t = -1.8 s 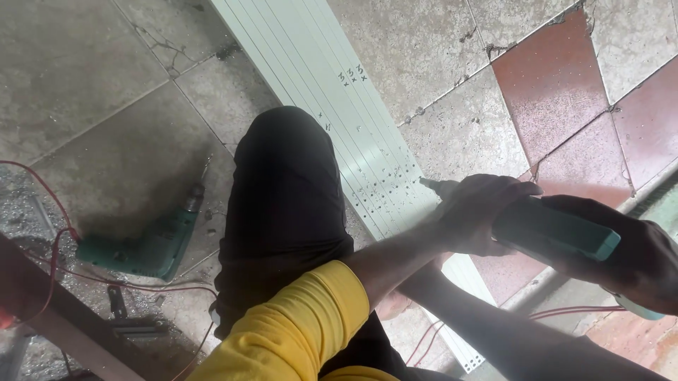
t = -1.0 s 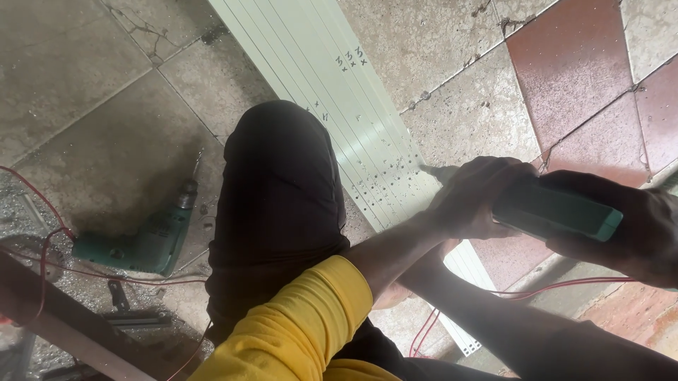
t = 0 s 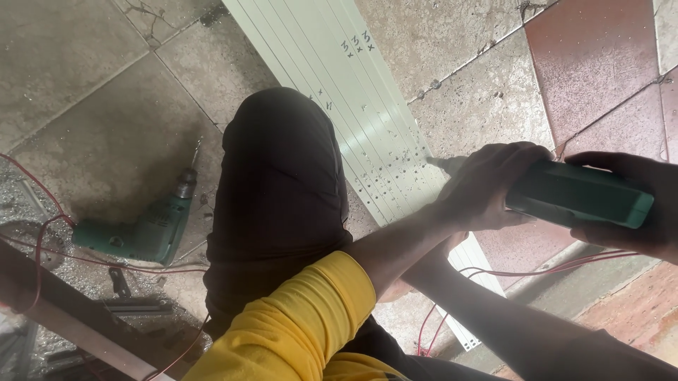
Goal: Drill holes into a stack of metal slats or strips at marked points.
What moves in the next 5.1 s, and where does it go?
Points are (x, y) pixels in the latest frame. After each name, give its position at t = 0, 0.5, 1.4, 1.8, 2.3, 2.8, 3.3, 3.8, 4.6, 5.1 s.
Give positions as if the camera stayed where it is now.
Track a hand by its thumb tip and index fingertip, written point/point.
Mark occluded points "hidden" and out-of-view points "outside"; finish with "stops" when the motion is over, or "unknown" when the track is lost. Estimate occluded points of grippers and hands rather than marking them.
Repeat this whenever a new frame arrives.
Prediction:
green corded drill with a thick hole-cutting bit: (543, 190) (527, 201) (532, 191) (537, 189) (557, 193) (543, 177) (535, 175) (523, 182) (530, 181) (523, 163)
left hand: (535, 215)/(547, 153) (525, 219)/(534, 164) (533, 211)/(532, 154) (533, 207)/(539, 154) (550, 212)/(560, 151) (530, 200)/(544, 141) (529, 195)/(540, 138) (522, 196)/(529, 142) (524, 199)/(535, 141) (519, 193)/(522, 128)
right hand: (575, 236)/(568, 171) (549, 247)/(550, 174) (560, 236)/(552, 166) (566, 235)/(559, 165) (595, 241)/(591, 169) (573, 223)/(573, 155) (564, 221)/(562, 153) (542, 225)/(536, 150) (551, 225)/(550, 150) (551, 211)/(550, 138)

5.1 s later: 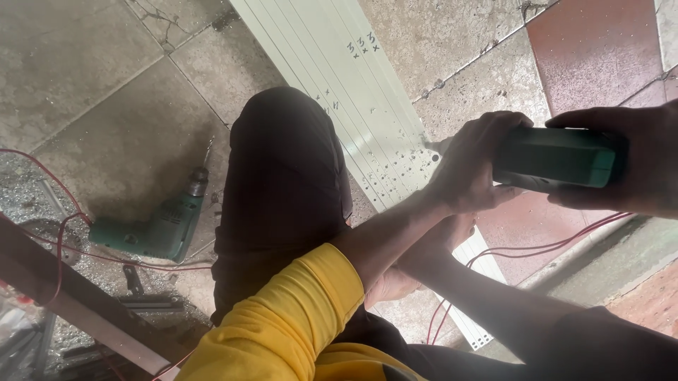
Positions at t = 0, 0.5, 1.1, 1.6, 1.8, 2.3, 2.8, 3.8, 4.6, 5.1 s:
green corded drill with a thick hole-cutting bit: (527, 158) (512, 172) (521, 176) (549, 174) (552, 178) (548, 177) (514, 230) (523, 209) (511, 211) (508, 204)
left hand: (522, 187)/(525, 122) (517, 192)/(521, 137) (522, 192)/(521, 136) (542, 195)/(546, 134) (540, 200)/(550, 137) (495, 158)/(479, 146) (538, 208)/(552, 189) (492, 162)/(513, 180) (489, 169)/(517, 183) (480, 164)/(513, 177)
right hand: (554, 206)/(554, 133) (534, 215)/(514, 153) (542, 214)/(539, 146) (582, 224)/(572, 158) (588, 232)/(579, 156) (590, 248)/(584, 174) (541, 275)/(528, 244) (567, 273)/(565, 186) (536, 256)/(535, 184) (539, 248)/(534, 176)

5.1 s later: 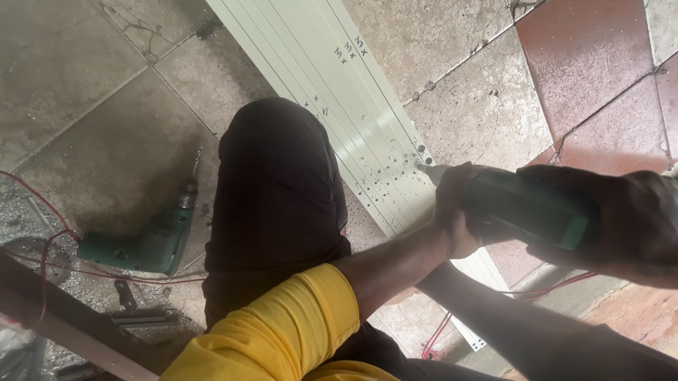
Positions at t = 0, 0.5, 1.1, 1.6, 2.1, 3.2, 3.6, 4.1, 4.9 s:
green corded drill with a thick hole-cutting bit: (505, 204) (512, 208) (518, 191) (501, 212) (519, 197) (498, 201) (516, 201) (508, 204) (499, 217)
left hand: (477, 165)/(510, 177) (479, 168)/(510, 182) (469, 157)/(509, 175) (478, 167)/(509, 179) (470, 157)/(515, 173) (472, 163)/(499, 171) (490, 165)/(507, 166) (492, 169)/(510, 173) (523, 208)/(533, 191)
right hand: (538, 248)/(531, 175) (537, 252)/(538, 186) (543, 237)/(546, 172) (520, 260)/(508, 188) (543, 243)/(542, 178) (568, 248)/(551, 176) (548, 245)/(536, 172) (552, 249)/(546, 176) (556, 254)/(545, 225)

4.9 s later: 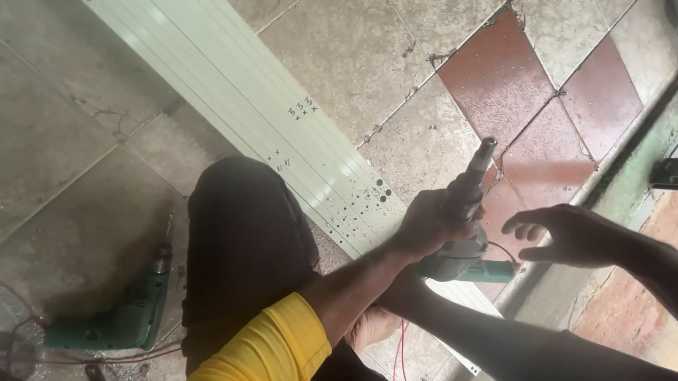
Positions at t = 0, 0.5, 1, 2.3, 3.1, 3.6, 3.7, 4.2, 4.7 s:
green corded drill with a thick hole-cutting bit: (459, 235) (464, 242) (463, 249) (472, 251) (467, 247) (464, 247) (454, 239) (468, 238) (460, 224)
left hand: (476, 223)/(482, 207) (470, 242)/(504, 195) (476, 240)/(510, 207) (481, 264)/(478, 247) (481, 257)/(479, 241) (484, 248)/(479, 229) (482, 225)/(477, 196) (433, 197)/(450, 214) (423, 191)/(442, 215)
right hand: (521, 261)/(506, 235) (526, 235)/(515, 196) (532, 216)/(529, 198) (549, 243)/(546, 232) (533, 233)/(532, 216) (559, 189)/(533, 167) (545, 214)/(520, 177) (524, 294)/(484, 212) (499, 269)/(467, 195)

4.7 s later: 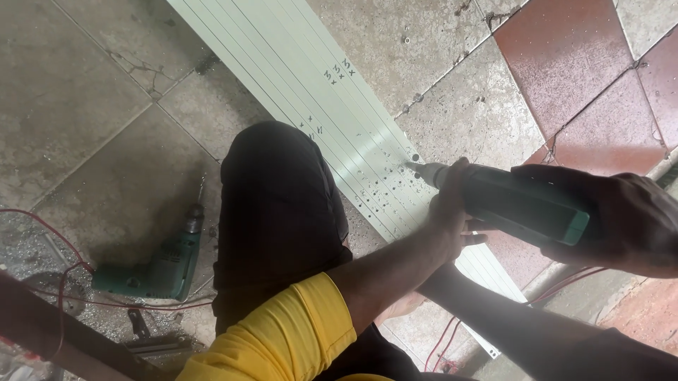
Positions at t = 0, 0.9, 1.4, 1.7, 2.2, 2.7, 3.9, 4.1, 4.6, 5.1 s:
green corded drill with a thick hole-cutting bit: (501, 201) (490, 198) (507, 194) (493, 203) (485, 180) (488, 196) (510, 246) (520, 231) (496, 212) (490, 216)
left hand: (463, 163)/(479, 191) (445, 164)/(465, 182) (459, 160)/(481, 176) (448, 164)/(467, 184) (441, 155)/(464, 177) (438, 162)/(463, 172) (530, 244)/(542, 223) (504, 192)/(522, 183) (452, 173)/(495, 187) (445, 177)/(465, 181)
right hand: (541, 254)/(515, 170) (526, 238)/(504, 162) (547, 240)/(526, 169) unknown

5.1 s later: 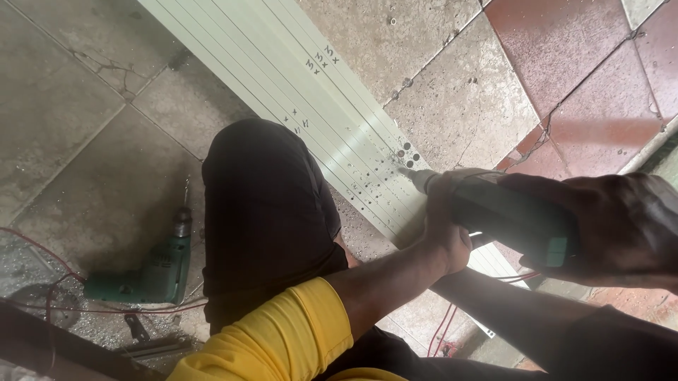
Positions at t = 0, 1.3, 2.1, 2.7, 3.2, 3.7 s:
green corded drill with a thick hole-cutting bit: (490, 212) (483, 210) (486, 213) (492, 183) (532, 195) (514, 193)
left hand: (443, 173)/(463, 176) (439, 172)/(463, 171) (447, 174)/(465, 179) (458, 158)/(470, 167) (473, 161)/(488, 168) (469, 154)/(492, 161)
right hand: (522, 262)/(500, 180) (498, 247)/(480, 189) (506, 247)/(490, 182) (533, 223)/(510, 159) unknown

